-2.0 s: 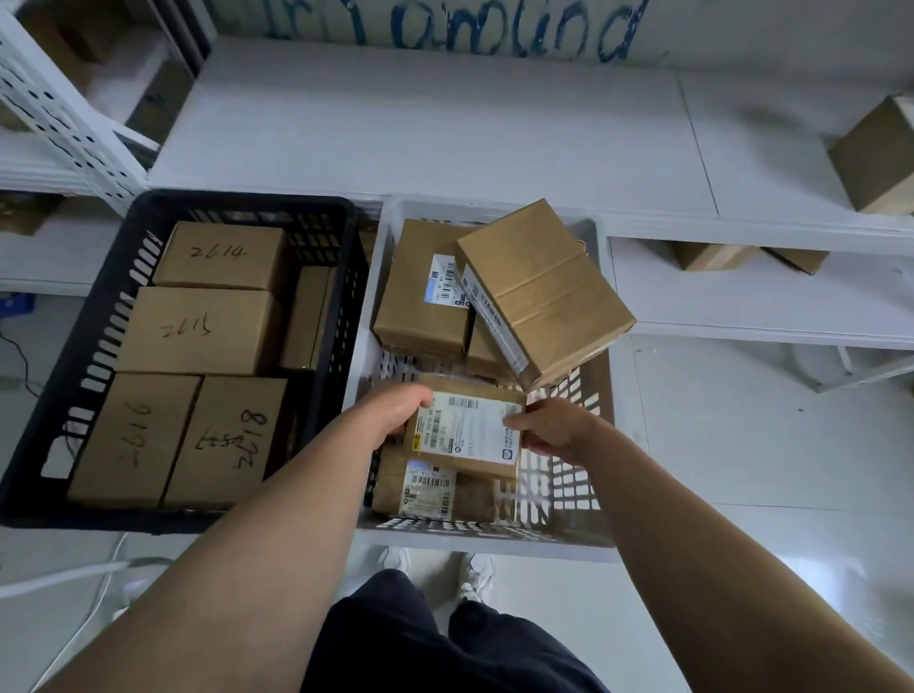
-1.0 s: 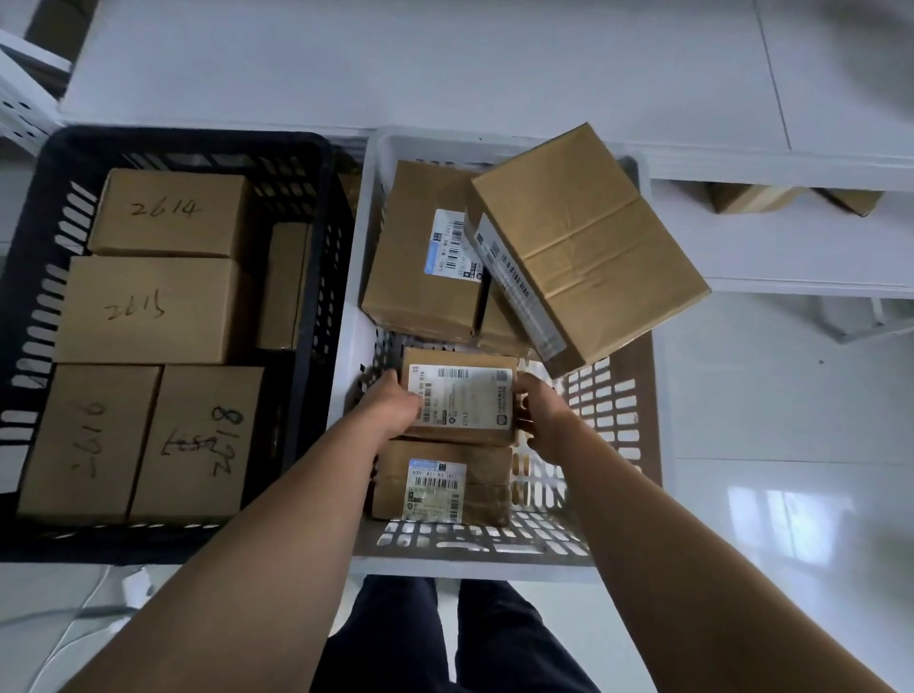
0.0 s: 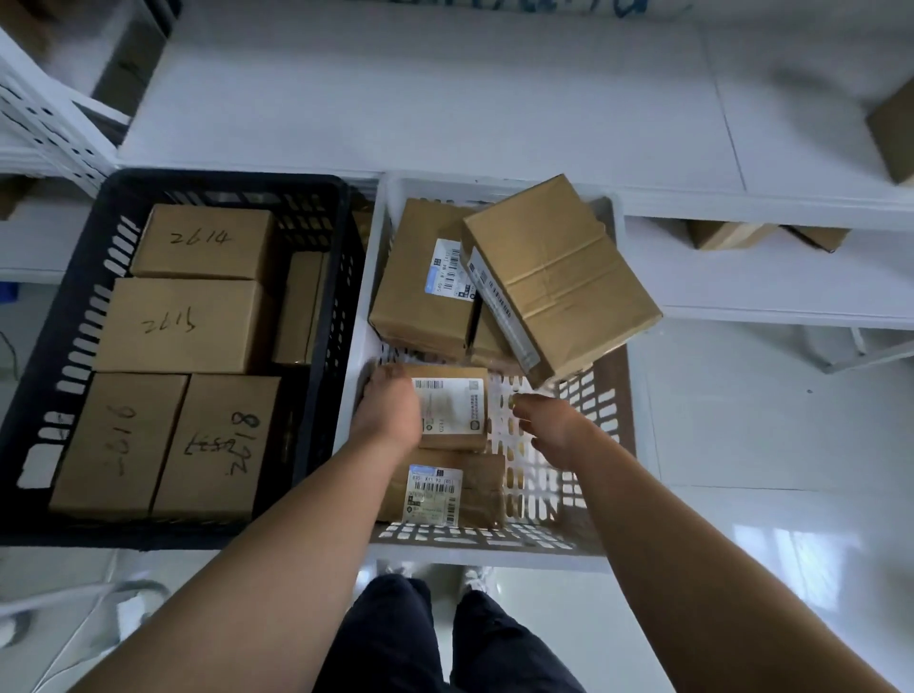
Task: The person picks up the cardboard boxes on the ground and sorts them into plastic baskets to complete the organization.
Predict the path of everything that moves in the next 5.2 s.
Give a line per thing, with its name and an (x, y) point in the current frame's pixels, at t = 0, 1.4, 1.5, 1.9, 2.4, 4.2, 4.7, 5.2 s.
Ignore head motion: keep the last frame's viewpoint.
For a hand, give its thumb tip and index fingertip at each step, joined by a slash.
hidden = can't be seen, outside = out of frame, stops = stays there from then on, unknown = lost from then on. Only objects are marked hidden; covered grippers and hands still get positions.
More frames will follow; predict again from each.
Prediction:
narrow taped cardboard box: hidden (530, 403) (520, 434) (549, 458) (560, 474) (536, 458) stops
medium cardboard box with blue-white label: (428, 277) (428, 277) (428, 277) (428, 277) (428, 277) (428, 277) (428, 277) (448, 266)
left hand: (403, 399)/(401, 380) (505, 367)/(480, 398) (499, 374)/(464, 419) (526, 383)/(501, 441) (560, 405)/(533, 435) (497, 452)/(515, 460) (507, 407)/(506, 406) (449, 304)/(423, 276)
right hand: (513, 402)/(511, 408) (623, 433)/(571, 404) (599, 425)/(552, 419) (575, 381)/(570, 448) (595, 424)/(581, 460) (555, 470)/(533, 468) unknown

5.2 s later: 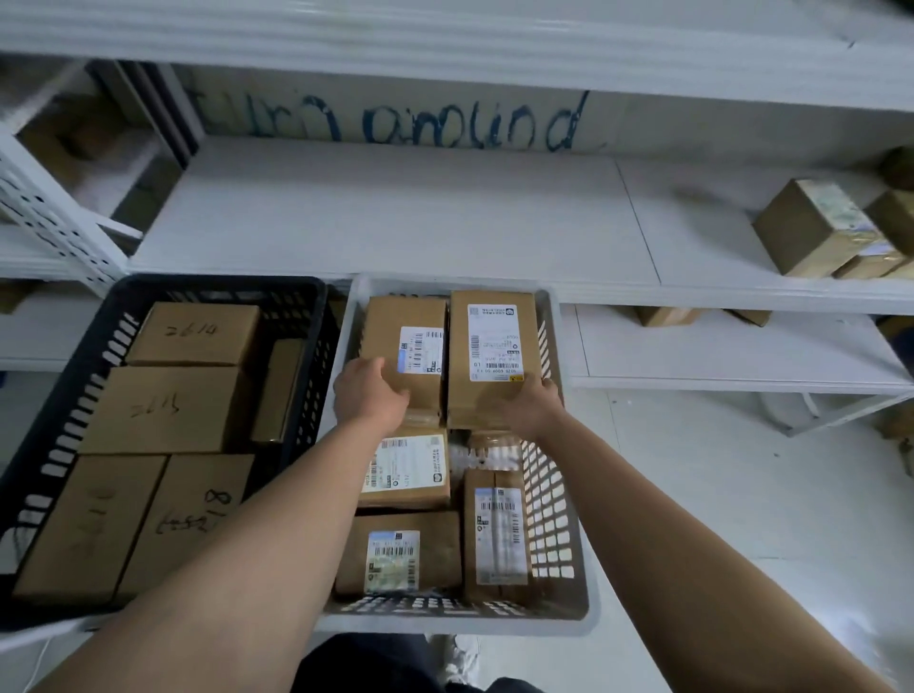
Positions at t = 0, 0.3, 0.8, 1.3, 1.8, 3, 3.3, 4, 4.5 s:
large cardboard box with white label: (494, 354) (490, 339) (487, 328) (487, 386) (517, 491) (543, 458) (511, 464) (473, 434) (476, 341)
medium cardboard box with blue-white label: (403, 354) (400, 345) (398, 343) (382, 400) (382, 490) (409, 552) (401, 547) (393, 549) (393, 549)
left hand: (405, 385)/(384, 362) (435, 392)/(377, 343) (432, 394)/(375, 334) (419, 446)/(348, 365) (398, 544)/(340, 425) (338, 561)/(407, 485) (343, 536)/(397, 480) (450, 435)/(449, 422) (411, 398)/(398, 369)
right hand: (484, 405)/(527, 379) (447, 400)/(542, 364) (451, 394)/(541, 349) (464, 439)/(552, 388) (484, 513)/(575, 447) (519, 484)/(593, 409) (492, 493)/(567, 416) (449, 479)/(539, 425) (455, 413)/(533, 364)

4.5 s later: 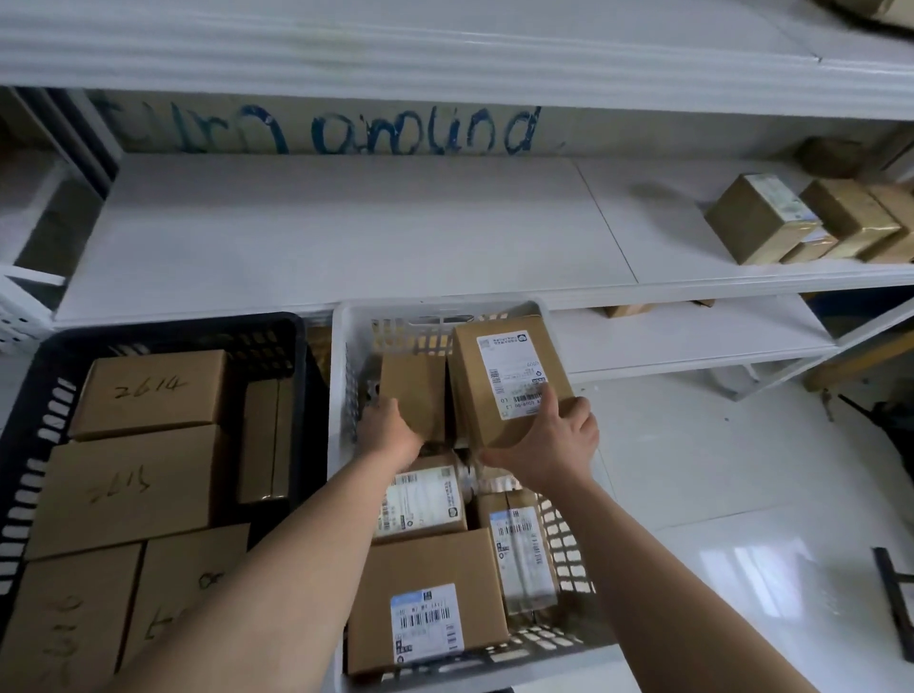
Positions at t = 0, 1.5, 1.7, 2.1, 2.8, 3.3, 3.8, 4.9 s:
large cardboard box with white label: (510, 381) (513, 365) (514, 365) (514, 365) (513, 364) (510, 364) stops
small cardboard box with blue-striped label: (413, 396) (415, 411) (419, 407) (403, 402) (417, 406) (414, 388) (413, 422) (414, 396)
left hand: (419, 433)/(397, 403) (383, 411)/(381, 382) (410, 388)/(384, 403) (408, 390)/(378, 365) (424, 406)/(401, 356) (426, 404)/(388, 384) (451, 408)/(403, 396) (388, 362)/(387, 395)
right hand: (478, 449)/(546, 385) (485, 424)/(549, 370) (485, 423)/(548, 370) (485, 423)/(548, 369) (485, 423)/(548, 370) (473, 426)/(538, 367) (477, 423)/(542, 369) (478, 414)/(544, 359)

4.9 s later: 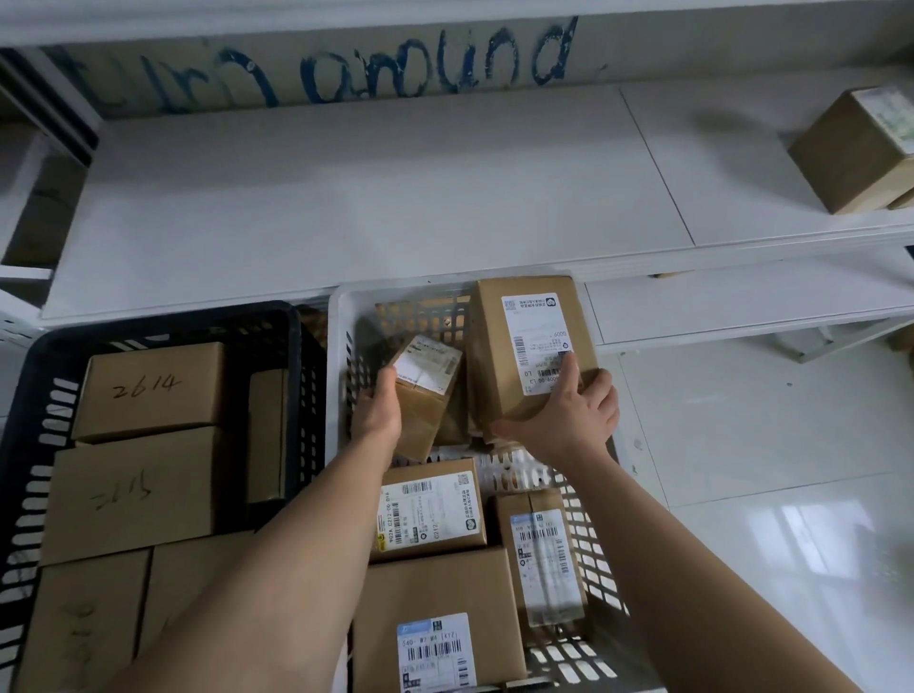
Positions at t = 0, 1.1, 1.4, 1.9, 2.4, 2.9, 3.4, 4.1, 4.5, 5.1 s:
large cardboard box with white label: (528, 353) (571, 308) (622, 291) (604, 305) (570, 331) (522, 371) (537, 388) (531, 381) (545, 420) (544, 490)
small cardboard box with blue-striped label: (421, 393) (397, 387) (386, 394) stops
small cardboard box with yellow-marked label: hidden (490, 390) (502, 390) (473, 379) (463, 383) (449, 388) (450, 385) (448, 385) (456, 387) (456, 387)
left hand: (387, 360)/(392, 391) (430, 389)/(393, 356) (514, 409)/(480, 369) (513, 409)/(459, 364) (482, 406)/(442, 363) (444, 429)/(450, 392) (432, 433)/(447, 390) (425, 433)/(447, 393) (436, 443)/(450, 400) (456, 560)/(449, 509)
right hand: (491, 422)/(572, 353) (534, 389)/(620, 313) (579, 377)/(676, 293) (575, 386)/(653, 294) (541, 412)/(614, 314) (489, 464)/(559, 362) (482, 461)/(576, 391) (480, 452)/(571, 380) (500, 496)/(582, 421) (500, 566)/(581, 483)

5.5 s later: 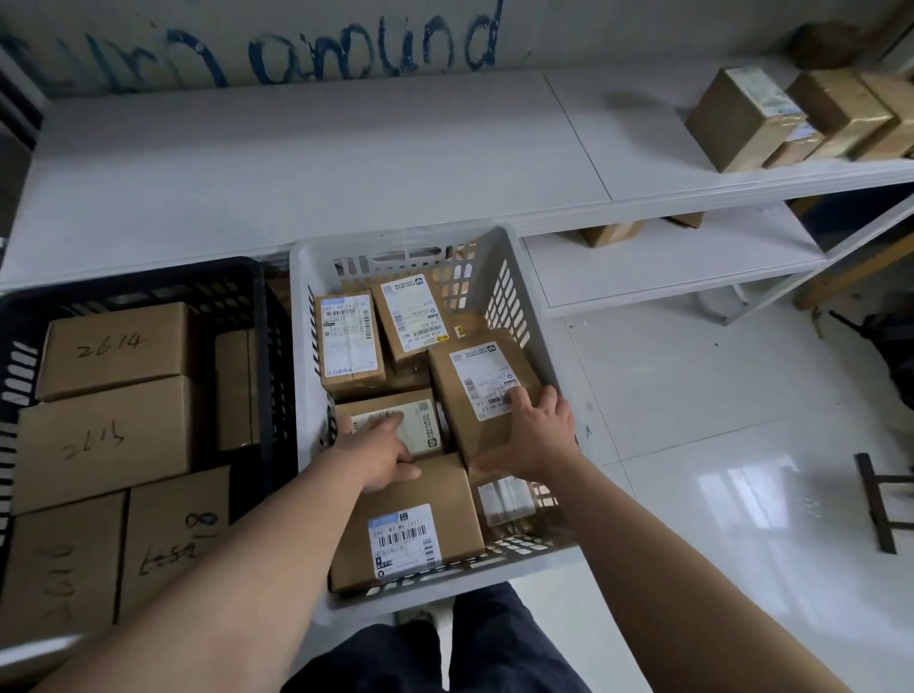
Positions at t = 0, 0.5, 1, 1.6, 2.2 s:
left hand: (417, 467)/(412, 459) (419, 467)/(414, 457) (420, 467)/(412, 445) (423, 465)/(409, 456) (400, 467)/(391, 442)
right hand: (471, 458)/(514, 394) (493, 444)/(511, 390) (487, 452)/(512, 398) (492, 450)/(503, 399) (516, 435)/(505, 424)

